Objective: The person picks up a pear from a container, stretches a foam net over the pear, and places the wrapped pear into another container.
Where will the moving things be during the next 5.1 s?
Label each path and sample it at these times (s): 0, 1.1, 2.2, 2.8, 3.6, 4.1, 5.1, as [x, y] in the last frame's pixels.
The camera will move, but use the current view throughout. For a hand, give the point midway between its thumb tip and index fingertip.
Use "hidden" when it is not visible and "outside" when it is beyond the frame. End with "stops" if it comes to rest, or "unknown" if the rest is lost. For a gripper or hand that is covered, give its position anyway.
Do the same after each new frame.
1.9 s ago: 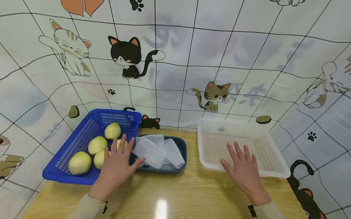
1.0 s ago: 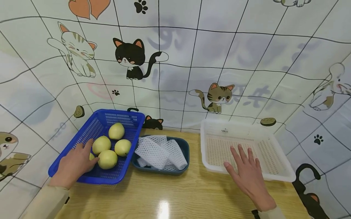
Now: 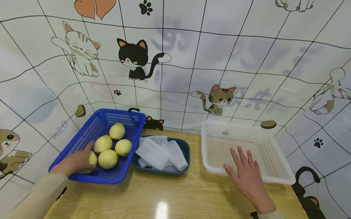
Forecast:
yellow pear: [89, 161] [133, 152] [176, 195] [176, 196] [174, 201] stops
left hand: [96, 154] [138, 149] [180, 193] [180, 194] [172, 189] [170, 188] [157, 164]
right hand: [231, 157] [228, 157] [187, 188] [183, 191] [183, 193] [187, 183] [182, 164]

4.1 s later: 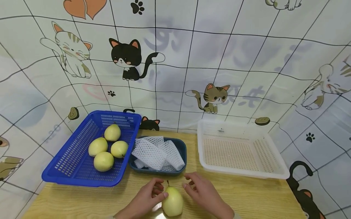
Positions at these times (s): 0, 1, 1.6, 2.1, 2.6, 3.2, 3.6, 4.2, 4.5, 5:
white foam net sleeve: [150, 154] [150, 154] [150, 154] [150, 154] [161, 145] [167, 144] [163, 145] [164, 145] [162, 146] [171, 148]
dark teal tray of foam nets: [159, 157] [159, 151] [158, 147] stops
left hand: [168, 188] [154, 165] [158, 151] [168, 145] [163, 146] [167, 134] [160, 130] [160, 136] [161, 138] [165, 141]
right hand: [184, 182] [179, 164] [179, 158] [183, 164] [190, 168] [191, 165] [193, 161] [183, 161] [181, 159] [185, 155]

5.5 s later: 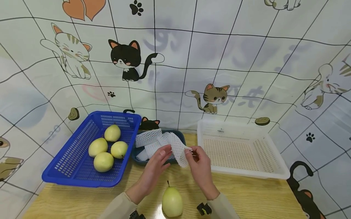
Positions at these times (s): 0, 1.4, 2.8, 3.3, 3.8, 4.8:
white foam net sleeve: [179, 150] [175, 155] [173, 161] [169, 170] [166, 170] [167, 178]
left hand: [170, 149] [171, 154] [165, 158] [163, 177] [164, 184] [164, 195]
right hand: [188, 151] [186, 154] [186, 165] [180, 179] [177, 179] [179, 185]

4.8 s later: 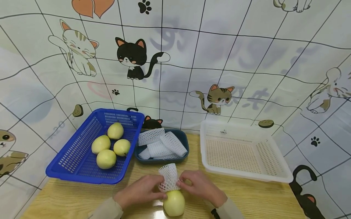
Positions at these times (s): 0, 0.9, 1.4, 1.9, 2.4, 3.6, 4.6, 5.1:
yellow pear: [174, 203] [174, 203] [174, 198] [174, 194] [176, 184] [171, 170] [170, 163] [174, 166]
white foam net sleeve: [169, 178] [172, 180] [173, 180] [175, 179] [176, 173] [169, 164] [170, 160] [175, 165]
left hand: [166, 194] [171, 205] [172, 201] [171, 196] [170, 186] [169, 162] [168, 160] [175, 163]
right hand: [181, 185] [182, 204] [181, 200] [183, 198] [185, 188] [181, 178] [179, 177] [188, 157]

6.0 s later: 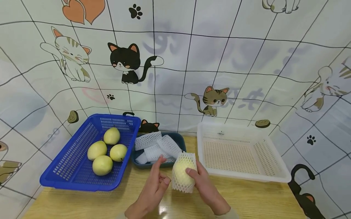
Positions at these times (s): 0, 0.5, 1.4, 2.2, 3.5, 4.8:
yellow pear: [184, 172] [212, 150] [215, 142] [210, 146] [211, 150] [211, 150]
white foam net sleeve: [184, 172] [212, 150] [215, 142] [210, 146] [211, 149] [211, 149]
left hand: [168, 166] [165, 165] [160, 168] [156, 169] [155, 168] [142, 155]
right hand: [189, 162] [215, 141] [214, 133] [209, 139] [217, 132] [226, 152]

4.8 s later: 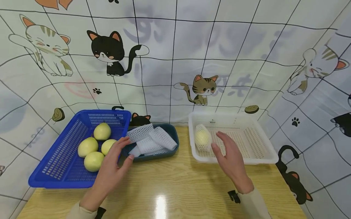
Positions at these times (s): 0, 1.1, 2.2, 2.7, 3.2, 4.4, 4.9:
yellow pear: [88, 147] hidden [86, 146] [85, 134] [97, 123] [159, 169] [162, 178]

